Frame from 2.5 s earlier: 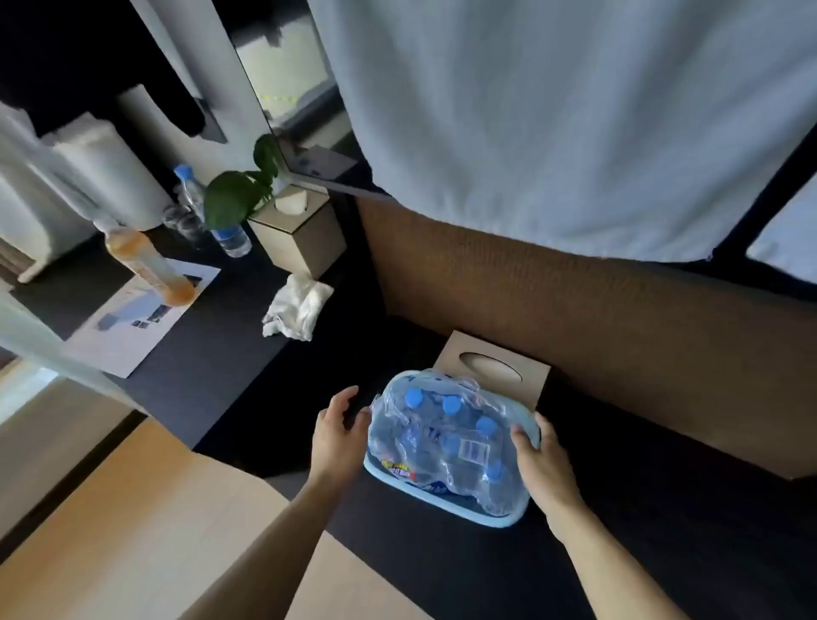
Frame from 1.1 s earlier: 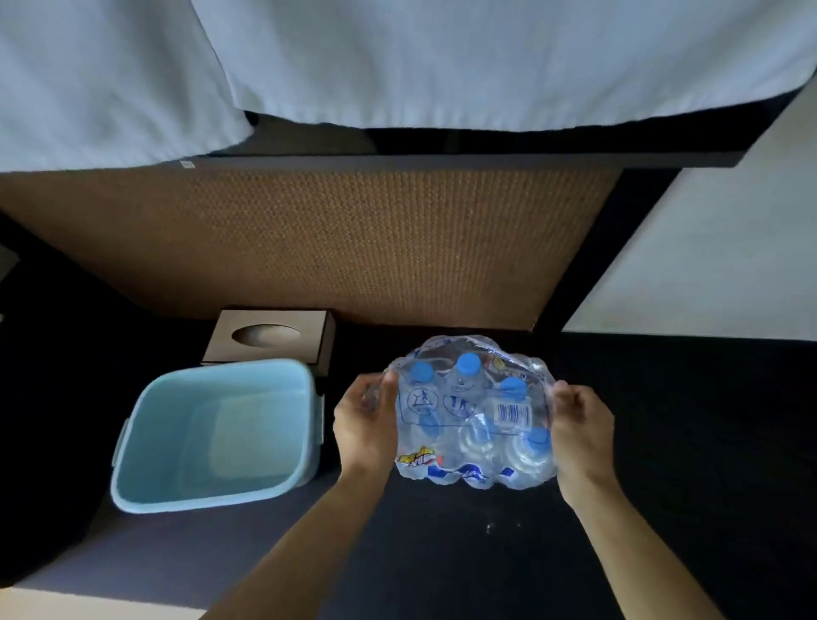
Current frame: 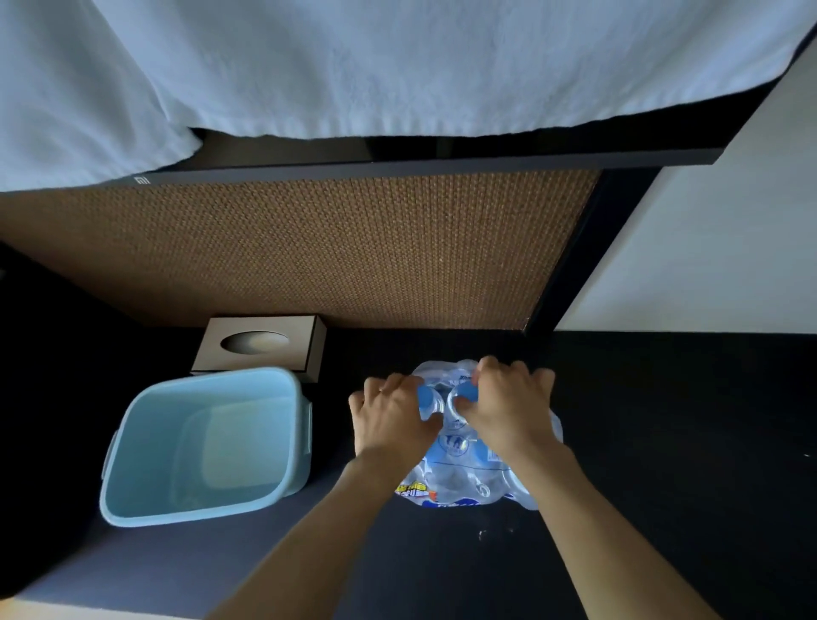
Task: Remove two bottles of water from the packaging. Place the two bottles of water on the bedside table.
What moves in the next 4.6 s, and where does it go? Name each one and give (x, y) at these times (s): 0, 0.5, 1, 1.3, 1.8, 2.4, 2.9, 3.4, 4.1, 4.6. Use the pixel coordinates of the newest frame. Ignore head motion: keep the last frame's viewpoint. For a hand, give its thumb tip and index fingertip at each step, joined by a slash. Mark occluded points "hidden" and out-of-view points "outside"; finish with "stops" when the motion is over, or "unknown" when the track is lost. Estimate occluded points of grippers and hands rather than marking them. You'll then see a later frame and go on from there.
shrink-wrapped pack of water bottles: (462, 441) (473, 457) (473, 457) hidden hidden hidden hidden hidden hidden hidden
water bottle with blue cap: (465, 407) (494, 399) hidden hidden hidden hidden hidden hidden hidden hidden
left hand: (439, 409)/(423, 375) (457, 399)/(438, 368) unknown
right hand: (453, 390)/(478, 375) (483, 402)/(500, 382) unknown

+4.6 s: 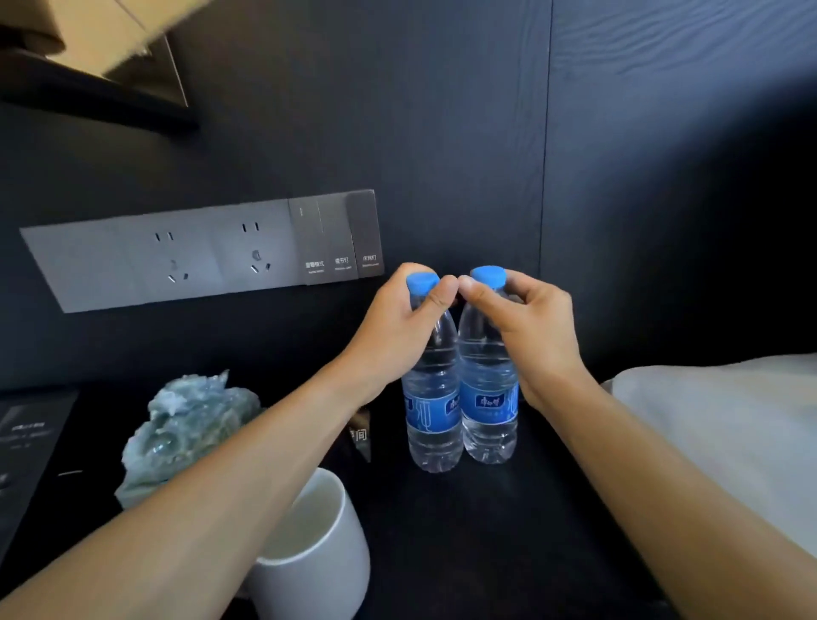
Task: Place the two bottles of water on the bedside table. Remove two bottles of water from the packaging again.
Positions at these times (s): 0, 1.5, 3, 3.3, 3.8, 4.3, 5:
water bottle with blue cap: (431, 377) (418, 375) (412, 375) (413, 372) (412, 337) hidden hidden
water bottle with blue cap: (489, 371) (474, 381) (460, 376) (461, 376) (480, 404) hidden hidden
left hand: (453, 277)/(444, 294) (427, 323)/(423, 295) (438, 358)/(412, 294) (431, 362)/(414, 294) (573, 237)/(566, 221) unknown
right hand: (464, 279)/(460, 279) (470, 307)/(469, 290) (460, 341)/(464, 273) (460, 342)/(463, 279) (601, 205)/(577, 232) unknown

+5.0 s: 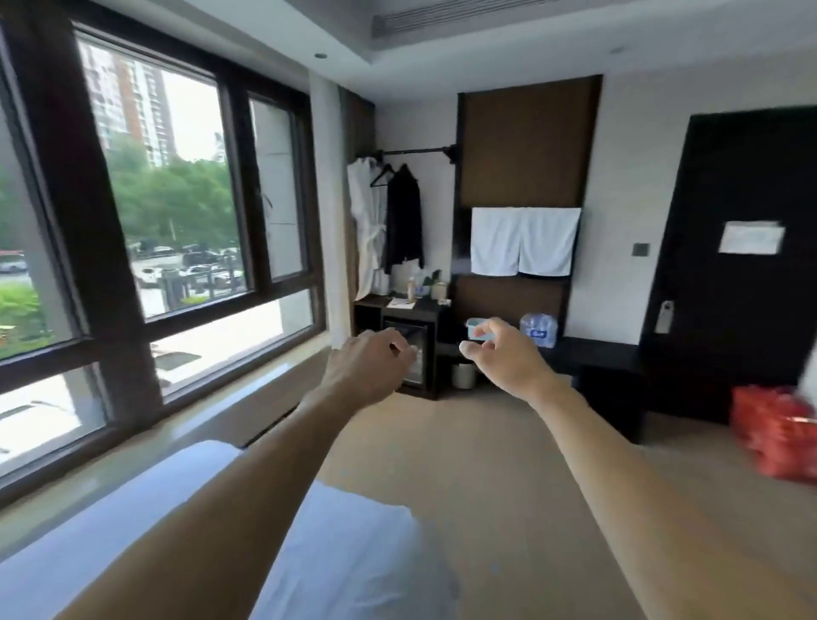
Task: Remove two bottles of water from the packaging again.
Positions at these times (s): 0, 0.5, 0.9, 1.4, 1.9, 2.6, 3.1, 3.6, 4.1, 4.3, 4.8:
water bottle with blue cap: hidden hidden hidden hidden hidden hidden (539, 320) (540, 312) (563, 268) (584, 253) (600, 257)
water bottle with blue cap: hidden hidden hidden hidden hidden hidden (546, 320) (550, 314) (570, 273) (588, 257) (590, 260)
left hand: (417, 346)/(415, 353) (522, 298)/(519, 305) (518, 265)/(517, 269) (532, 257)/(532, 261) (533, 271)/(534, 273) (536, 318)/(539, 316) (540, 320)/(540, 319) (544, 311)/(542, 312) (573, 262)/(572, 264) (593, 247)/(594, 248) (605, 242)/(611, 249)
right hand: (461, 343)/(468, 337) (568, 301)/(572, 302) (562, 265)/(562, 269) (562, 265)/(564, 267) (548, 276)/(549, 277) (547, 315)/(547, 318) (542, 318)/(547, 320) (547, 314)/(551, 314) (574, 271)/(576, 270) (593, 253)/(596, 252) (600, 248)/(598, 253)

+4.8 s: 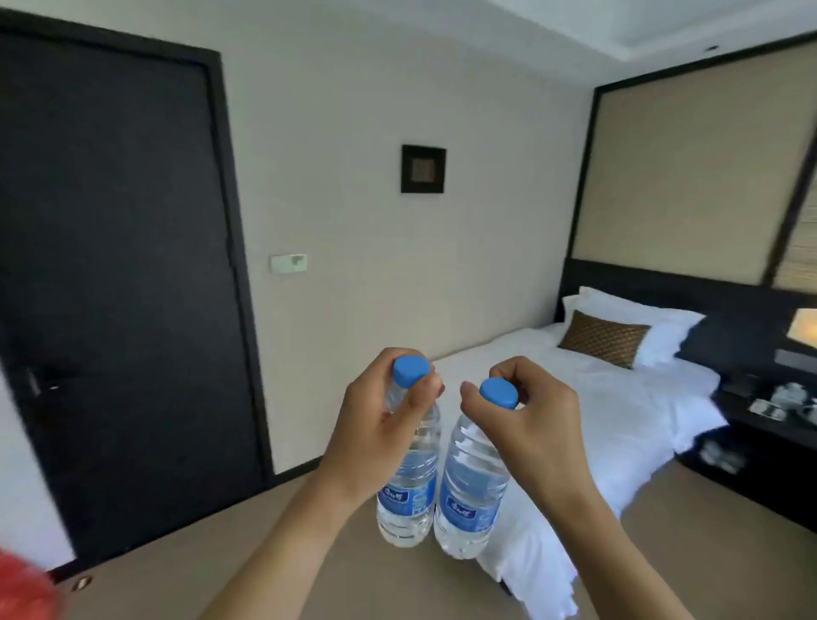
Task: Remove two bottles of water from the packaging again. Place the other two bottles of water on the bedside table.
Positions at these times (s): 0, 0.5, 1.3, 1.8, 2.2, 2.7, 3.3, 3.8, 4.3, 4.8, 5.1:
water bottle with blue cap: (408, 456) outside outside outside outside outside outside stops
water bottle with blue cap: (476, 473) outside outside outside outside outside outside stops
left hand: (437, 372)/(432, 381) outside outside outside outside outside outside outside outside outside outside
right hand: (466, 396)/(494, 407) outside outside outside outside outside outside outside outside outside outside

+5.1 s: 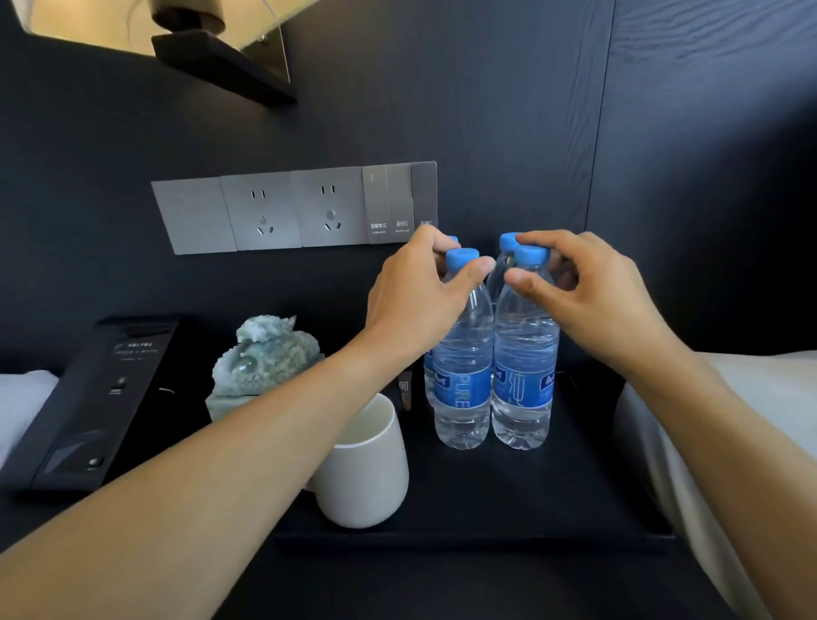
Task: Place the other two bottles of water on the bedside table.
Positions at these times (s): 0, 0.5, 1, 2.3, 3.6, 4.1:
water bottle with blue cap: (431, 364) (431, 364) (431, 364) (431, 364) (442, 314) (435, 317)
water bottle with blue cap: (462, 354) (459, 353) (458, 352) (445, 354) stops
water bottle with blue cap: (525, 353) (521, 351) (519, 351) (511, 350) stops
left hand: (486, 257)/(458, 253) (471, 253)/(465, 256) (479, 262)/(457, 277) (456, 256)/(461, 271) (473, 280)/(457, 279) (473, 273)/(445, 266)
right hand: (513, 271)/(517, 238) (520, 274)/(511, 236) (519, 273)/(512, 235) (518, 266)/(513, 240) (516, 284)/(493, 288) (523, 286)/(512, 287)

